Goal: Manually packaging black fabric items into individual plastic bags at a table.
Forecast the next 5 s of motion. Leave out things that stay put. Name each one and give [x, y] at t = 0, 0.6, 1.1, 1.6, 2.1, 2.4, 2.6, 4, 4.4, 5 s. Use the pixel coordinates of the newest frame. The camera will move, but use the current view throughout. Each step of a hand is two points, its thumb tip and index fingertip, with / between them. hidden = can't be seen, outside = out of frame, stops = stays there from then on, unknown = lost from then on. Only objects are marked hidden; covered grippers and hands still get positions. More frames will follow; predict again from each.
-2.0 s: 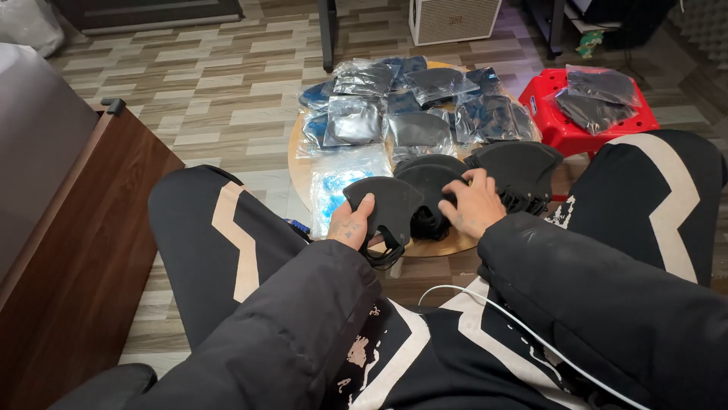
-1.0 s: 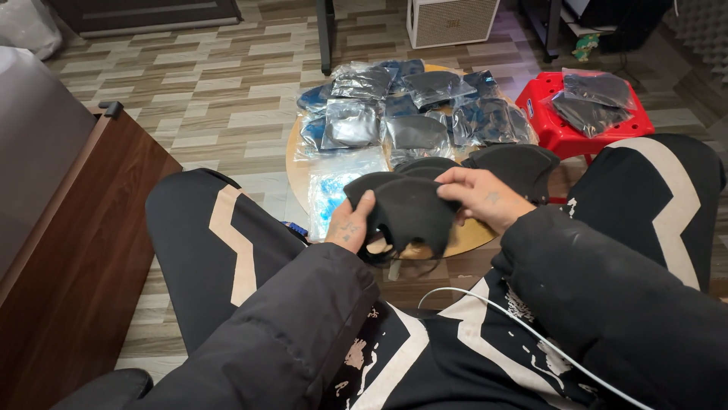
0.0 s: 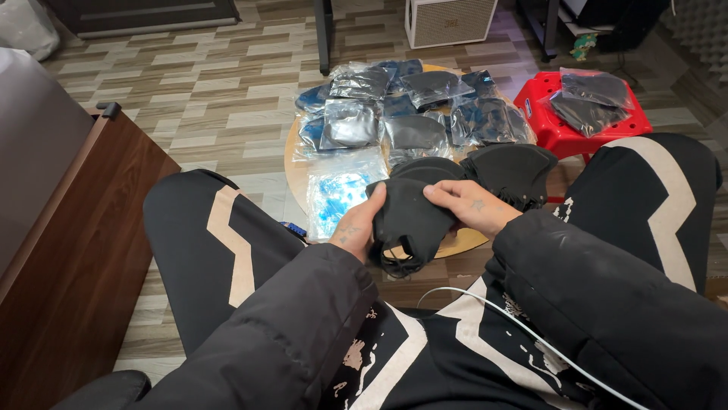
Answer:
stack of black face masks: [407, 216] [409, 214] [385, 211] [384, 209] [383, 208] [384, 208] [383, 208] [378, 204] [385, 206] [403, 217]
black face mask: hidden hidden [425, 180] [425, 180] [427, 185] [429, 185] [427, 186] [445, 171] [403, 207] [407, 213]
left hand: [395, 181]/[395, 190] [372, 176]/[394, 169] [366, 197]/[357, 204] [381, 192]/[362, 197] [371, 194]/[352, 200] [371, 194]/[352, 200] [377, 194]/[357, 200] [356, 195]/[342, 201] [381, 188]/[371, 191] [394, 184]/[384, 194]
right hand: [423, 190]/[421, 204] [421, 184]/[421, 205] [429, 184]/[430, 191] [435, 205]/[436, 197] [452, 185]/[459, 173] [456, 183]/[458, 172] [446, 187]/[459, 166] [480, 162]/[476, 156] [435, 202]/[430, 199] [436, 201]/[438, 204]

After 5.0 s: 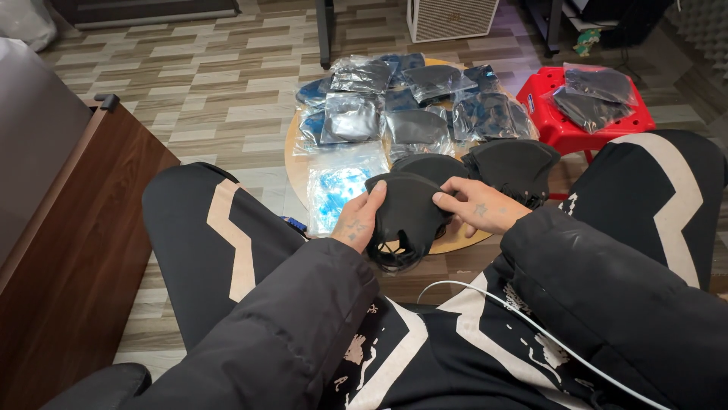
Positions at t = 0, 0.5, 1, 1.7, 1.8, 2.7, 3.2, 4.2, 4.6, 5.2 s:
stack of black face masks: [404, 212] [411, 208] [414, 209] [429, 181] stops
clear plastic bag: [342, 180] [342, 180] [342, 180] [342, 180] [342, 180] [342, 180] [342, 180] [359, 187] [362, 191] [357, 180]
left hand: [395, 179]/[385, 189] [367, 167]/[386, 160] [370, 169]/[391, 168] [402, 181]/[394, 182] [392, 171]/[382, 176] [350, 206]/[333, 199] [347, 205]/[330, 201] [350, 182]/[338, 191] [361, 181]/[341, 180] [352, 173]/[345, 175]
right hand: [437, 196]/[439, 199] [430, 184]/[425, 202] [428, 178]/[428, 197] [433, 177]/[435, 173] [438, 175]/[440, 171] stops

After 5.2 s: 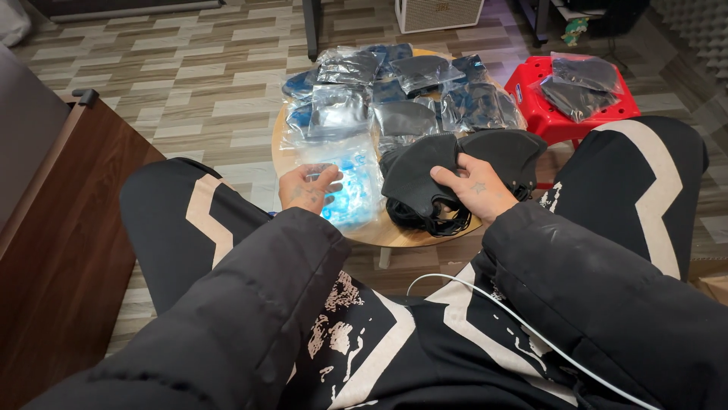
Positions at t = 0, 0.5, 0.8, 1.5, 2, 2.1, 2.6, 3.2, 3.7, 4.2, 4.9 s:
stack of black face masks: [421, 172] [439, 99] [425, 106] [416, 136] [430, 143] [434, 135] [429, 137] [429, 139] [424, 157] [430, 135] [410, 185]
clear plastic bag: [336, 174] [353, 158] [357, 155] [369, 180] [374, 185] [374, 185] [378, 191] [380, 190] [383, 196] [380, 191] [385, 200]
left hand: [338, 167]/[331, 169] [361, 155]/[351, 152] [372, 158]/[363, 150] [390, 177]/[381, 155] [384, 179]/[378, 160] [385, 180]/[378, 160] [390, 184]/[381, 162] [389, 179]/[378, 154] [400, 185]/[389, 165] [390, 180]/[379, 163] [393, 180]/[387, 160]
right hand: [428, 170]/[432, 161] [455, 101]/[451, 77] [441, 105]/[427, 88] [421, 133]/[417, 121] [438, 140]/[437, 135] [443, 130]/[446, 128] [435, 131]/[441, 129] [436, 136]/[440, 134] [426, 159]/[425, 155] [437, 133]/[435, 128] [424, 179]/[420, 176]

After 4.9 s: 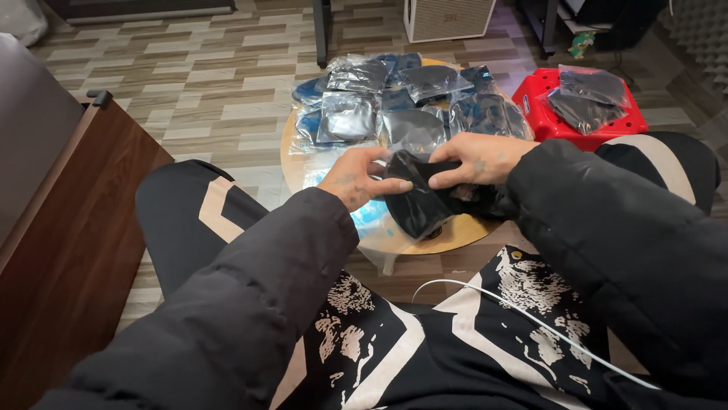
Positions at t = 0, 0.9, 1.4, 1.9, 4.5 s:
stack of black face masks: [421, 191] [415, 185] [407, 182] [403, 135] hidden
clear plastic bag: [400, 205] [399, 185] [406, 180] [406, 126] [702, 360]
left hand: [405, 186]/[398, 166] [403, 167]/[395, 159] [396, 158]/[382, 149] [369, 123]/[366, 124] [383, 194]/[384, 192]
right hand: [435, 186]/[430, 183] [423, 175]/[431, 175] [431, 168]/[428, 171] [414, 185]/[426, 186] [699, 353]/[687, 331]

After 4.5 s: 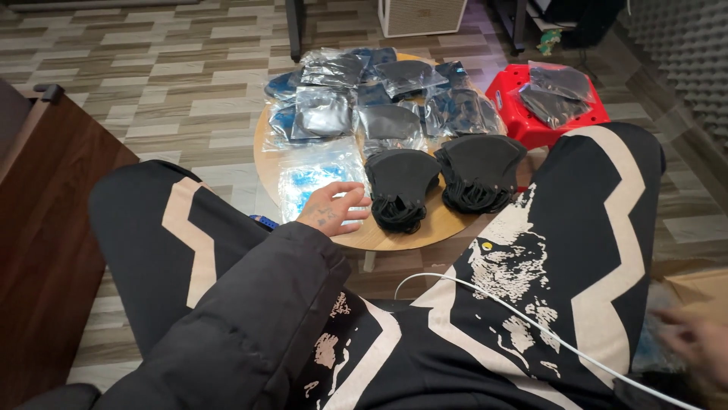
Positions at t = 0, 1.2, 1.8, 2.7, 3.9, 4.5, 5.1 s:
black face mask: [402, 177] [402, 177] [402, 177] [399, 179] [360, 203] [352, 183] [378, 200]
black face mask: hidden hidden hidden hidden [404, 172] [387, 205] [384, 199]
left hand: [362, 188]/[363, 187] [358, 196]/[356, 192] [363, 202]/[360, 199] [393, 166]/[375, 168] [354, 190]/[339, 197] [355, 180]/[340, 188] [371, 148]/[364, 172]
right hand: [658, 330]/[647, 310] [631, 76]/[618, 77] [420, 197]/[416, 183] [426, 172]/[424, 161] [436, 175]/[439, 163] [415, 191]/[409, 190] [409, 188]/[407, 188]

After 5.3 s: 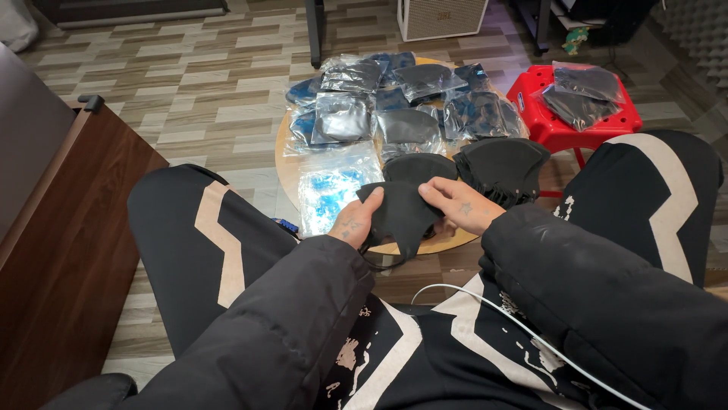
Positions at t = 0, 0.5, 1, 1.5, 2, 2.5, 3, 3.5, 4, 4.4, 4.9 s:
black face mask: [397, 212] [409, 205] [393, 213] [379, 210] [380, 212] [377, 211] [377, 204] [391, 211] [405, 203] [407, 206] [371, 208]
black face mask: [419, 169] [419, 169] [419, 169] [419, 169] [418, 177] [425, 173] [394, 209] [395, 210] hidden hidden hidden
left hand: [399, 184]/[379, 199] [371, 169]/[382, 167] [384, 188]/[377, 200] [366, 192]/[355, 202] [368, 194]/[357, 203] [362, 193]/[350, 203] [377, 184]/[370, 191] [382, 171]/[377, 187] [360, 168]/[371, 159] [367, 167]/[383, 164] [359, 193]/[351, 203]
right hand: [422, 189]/[418, 204] [424, 186]/[419, 202] [419, 185]/[416, 192] [435, 204]/[434, 194] [444, 194]/[451, 183] [464, 164]/[465, 160] [421, 197]/[422, 190] [425, 195]/[422, 206] [423, 185]/[418, 194] [420, 186]/[415, 195] [428, 198]/[430, 184]

